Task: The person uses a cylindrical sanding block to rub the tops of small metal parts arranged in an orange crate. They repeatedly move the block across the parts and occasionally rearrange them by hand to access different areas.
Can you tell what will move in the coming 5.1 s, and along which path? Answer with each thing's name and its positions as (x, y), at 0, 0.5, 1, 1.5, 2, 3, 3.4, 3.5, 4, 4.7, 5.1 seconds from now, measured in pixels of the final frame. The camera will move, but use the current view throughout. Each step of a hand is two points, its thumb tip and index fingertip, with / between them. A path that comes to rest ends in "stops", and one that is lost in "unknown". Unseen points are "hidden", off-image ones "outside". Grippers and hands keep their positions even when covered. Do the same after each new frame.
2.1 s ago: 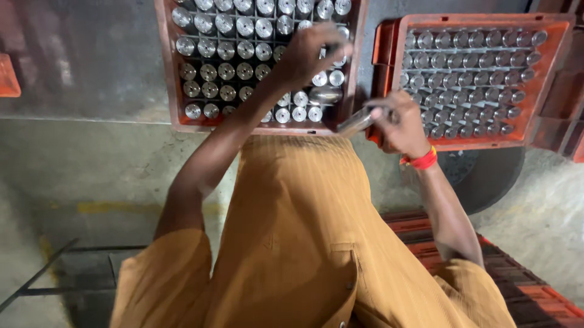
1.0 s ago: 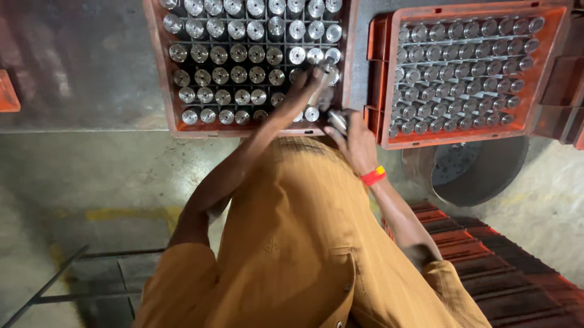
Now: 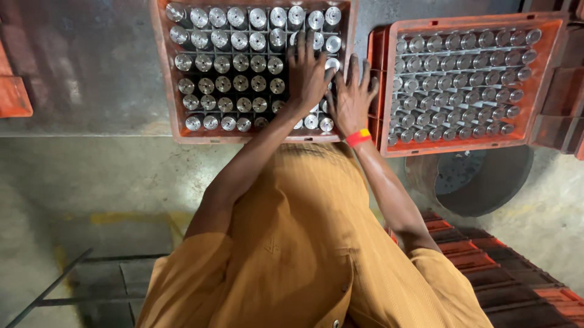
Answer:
shiny metal cylinder: hidden hidden (329, 53) (303, 67) hidden hidden hidden hidden hidden hidden hidden
shiny metal cylinder: hidden hidden (344, 96) (336, 83) (346, 43) hidden hidden hidden hidden hidden hidden
left hand: (338, 63)/(325, 51) (344, 57)/(334, 41) (322, 27)/(335, 37) (308, 66)/(313, 55) (189, 87)/(166, 76) (202, 99)/(181, 88) (177, 92)/(152, 88) (171, 94)/(149, 90) (163, 89)/(144, 88) (167, 86)/(152, 86) (168, 84)/(151, 87)
right hand: (333, 88)/(337, 73) (324, 79)/(333, 61) (350, 83)/(348, 76) (335, 75)/(343, 64) (346, 42)/(359, 31) (365, 88)/(396, 67) (388, 22)/outside outside outside outside outside

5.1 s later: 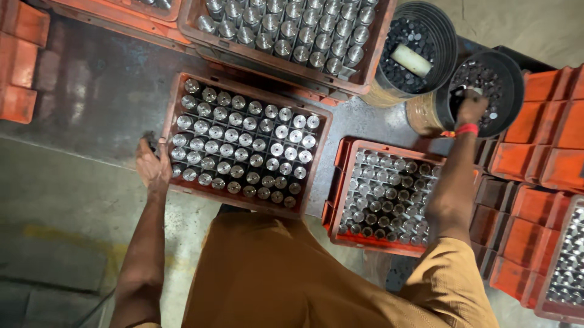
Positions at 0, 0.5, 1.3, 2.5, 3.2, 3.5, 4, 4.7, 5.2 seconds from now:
white cylindrical block: (474, 91) (465, 98) (452, 108) hidden hidden hidden hidden hidden hidden
handful of small dark metal discs: hidden (473, 101) (287, 170) (159, 164) (206, 180) (189, 175) (219, 180) (206, 176) (227, 187)
left hand: (164, 136)/(148, 134) (166, 139)/(152, 136) (180, 148)/(171, 137) (149, 157)/(162, 156) (204, 167)/(212, 169) (184, 164)/(196, 164) (216, 173)/(218, 160) (202, 162)/(206, 164) (229, 174)/(232, 176)
right hand: (468, 71)/(463, 75) (510, 74)/(497, 80) (303, 147)/(295, 156) (201, 176)/(203, 172) (217, 172)/(219, 163) (214, 178)/(217, 174) (211, 177)/(212, 162) (221, 180)/(230, 179) (238, 181)/(241, 173)

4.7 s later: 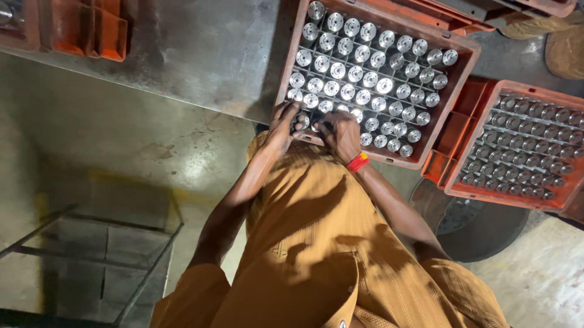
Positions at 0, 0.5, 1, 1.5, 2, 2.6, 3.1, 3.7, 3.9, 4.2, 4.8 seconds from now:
handful of small dark metal discs: (300, 121) (323, 133) (309, 126) (318, 126) (337, 131) (333, 126) (353, 134) (360, 135) (369, 140) (357, 136) (372, 140)
left hand: (297, 106)/(300, 107) (327, 118)/(327, 121) (314, 113)/(315, 106) (324, 105)/(326, 114) (339, 121)/(341, 113) (340, 106)/(348, 107) (358, 118)/(363, 124) (367, 124)/(371, 120) (376, 128)/(375, 125) (371, 124)/(372, 123) (380, 128)/(382, 129)
right hand: (318, 125)/(326, 124) (336, 127)/(338, 118) (329, 130)/(332, 125) (350, 135)/(353, 130) (348, 130)/(348, 123) (355, 139)/(360, 138) (379, 136)/(381, 129) (376, 137)/(378, 131) (382, 138)/(385, 130) (387, 150)/(392, 147) (394, 142)/(395, 136)

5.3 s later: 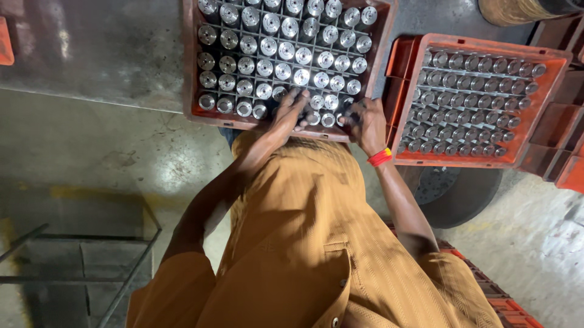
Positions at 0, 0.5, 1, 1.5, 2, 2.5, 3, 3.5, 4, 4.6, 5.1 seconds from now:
handful of small dark metal discs: (304, 116) (270, 109) (203, 105) (240, 104) (225, 100) (229, 101) (244, 99) hidden hidden hidden hidden
left hand: (307, 95)/(307, 100) (267, 93)/(274, 98) (191, 90)/(204, 89) (233, 87)/(238, 95) (222, 83)/(230, 85) (232, 87)/(232, 84) (248, 90)/(246, 78) (239, 88)/(240, 87) (199, 45)/(196, 46) (178, 39)/(166, 45) (171, 43)/(161, 52)
right hand: (344, 118)/(350, 112) (283, 98)/(283, 90) (214, 77)/(221, 71) (242, 89)/(242, 77) (241, 74)/(248, 71) (265, 89)/(271, 84) (257, 93)/(256, 87) (270, 90)/(277, 87) (451, 9)/(446, 9) outside outside

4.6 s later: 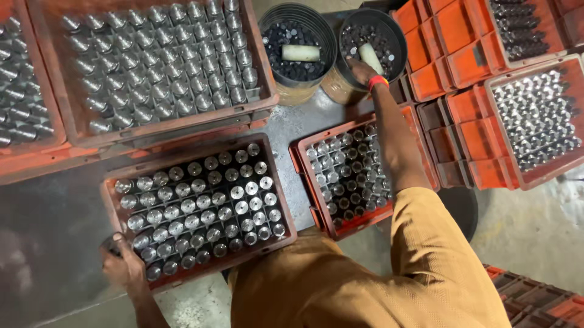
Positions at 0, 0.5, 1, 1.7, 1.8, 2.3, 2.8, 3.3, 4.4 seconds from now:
white cylindrical block: (370, 58) (372, 57) (368, 62) (360, 70) (360, 70) hidden hidden hidden hidden
handful of small dark metal discs: hidden hidden hidden (258, 172) (238, 198) (220, 232) (227, 228) hidden (227, 236)
left hand: (119, 231)/(112, 238) (115, 236)/(110, 245) (113, 234)/(112, 243) (147, 237)/(145, 230) (177, 230)/(188, 217) (206, 216)/(218, 211) (220, 213)/(230, 206) (234, 214)/(244, 208) (215, 225)/(223, 217)
right hand: (336, 50)/(338, 49) (344, 48)/(348, 53) (367, 27)/(360, 41) (268, 151)/(262, 163) (237, 179)/(233, 190) (216, 205)/(216, 212) (218, 208)/(213, 213) (203, 231)/(201, 229) (228, 227)/(225, 220)

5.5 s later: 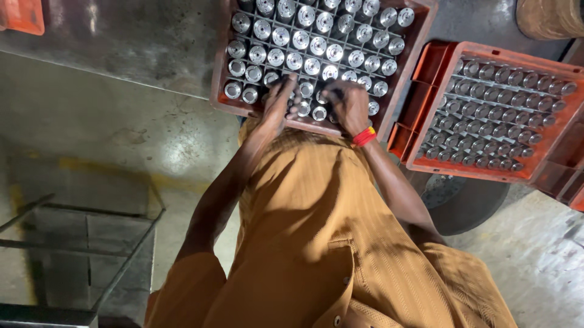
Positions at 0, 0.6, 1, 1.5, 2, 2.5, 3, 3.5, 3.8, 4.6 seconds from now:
handful of small dark metal discs: (294, 100) (308, 106) (329, 106) (320, 106) (330, 106) (319, 104) (274, 91) (222, 71) (251, 79) (267, 93)
left hand: (295, 77)/(298, 92) (307, 87)/(316, 91) (333, 94)/(335, 90) (321, 84)/(332, 90) (335, 89)/(341, 91) (322, 81)/(330, 91) (264, 63)/(265, 61) (217, 55)/(228, 49) (250, 67)/(252, 66) (260, 73)/(267, 65)
right hand: (325, 92)/(329, 88) (342, 104)/(346, 101) (342, 104)/(344, 88) (354, 98)/(362, 96) (368, 105)/(374, 97) (378, 97)/(382, 92) (282, 75)/(286, 67) (248, 41)/(251, 35) (264, 66)/(269, 55) (267, 85)/(265, 82)

